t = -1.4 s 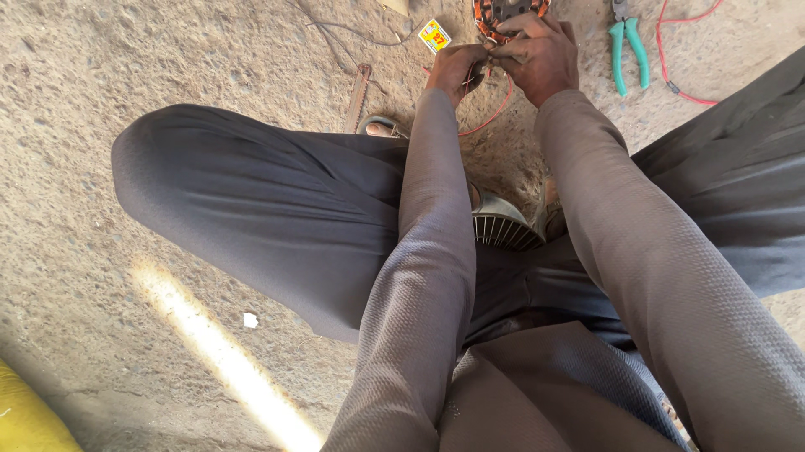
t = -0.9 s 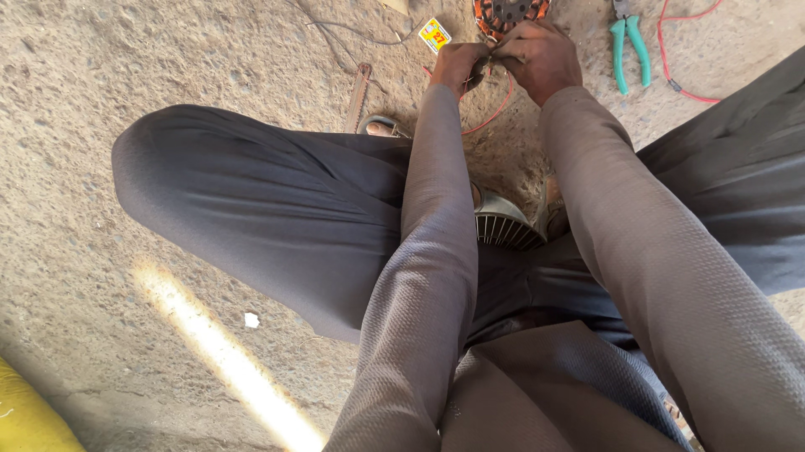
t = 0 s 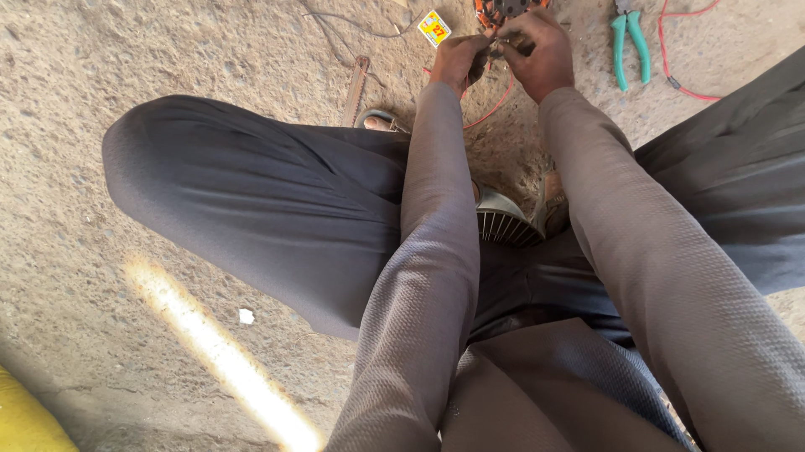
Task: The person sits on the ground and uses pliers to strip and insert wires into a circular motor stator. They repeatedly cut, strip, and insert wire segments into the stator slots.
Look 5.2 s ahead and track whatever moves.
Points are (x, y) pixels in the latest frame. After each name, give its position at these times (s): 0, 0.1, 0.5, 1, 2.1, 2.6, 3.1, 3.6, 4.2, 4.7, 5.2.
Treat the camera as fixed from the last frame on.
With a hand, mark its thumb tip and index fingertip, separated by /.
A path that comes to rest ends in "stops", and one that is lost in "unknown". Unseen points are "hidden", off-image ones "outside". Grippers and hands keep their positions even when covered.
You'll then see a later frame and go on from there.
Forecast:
right hand: (496, 43)/(501, 27) (496, 47)/(493, 30) (496, 42)/(498, 26) (490, 25)/(498, 23) (490, 33)/(500, 32) (490, 45)/(493, 30) (487, 31)/(488, 35) (493, 46)/(494, 31) (493, 43)/(499, 29) (491, 36)/(493, 26) (500, 36)/(500, 22)

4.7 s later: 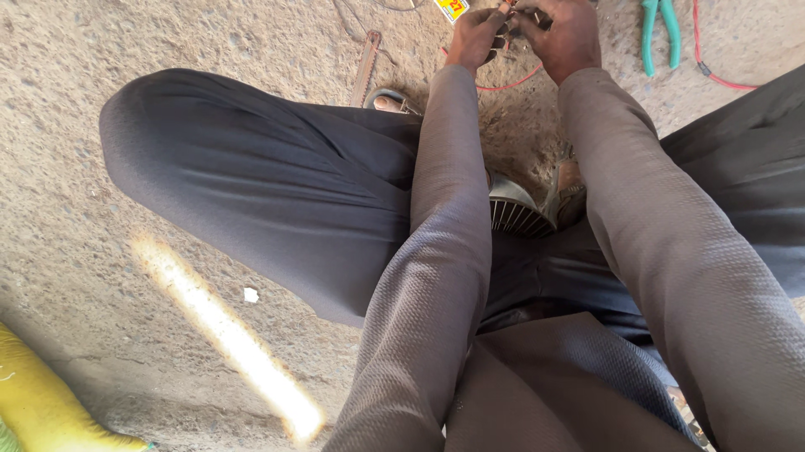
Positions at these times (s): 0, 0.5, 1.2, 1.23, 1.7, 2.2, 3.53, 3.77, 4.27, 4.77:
left hand: outside/(516, 3) outside/(519, 5) outside/(517, 2) outside/(517, 2) outside/(519, 6) outside/(518, 4) outside/(526, 9) outside/(522, 4) outside/(523, 9) (517, 12)/(512, 19)
right hand: (511, 13)/(514, 3) (521, 14)/outside (514, 20)/(520, 7) (511, 25)/(518, 12) (506, 14)/(517, 8) (513, 16)/(526, 6) (521, 0)/(518, 22) outside/(527, 5) unknown

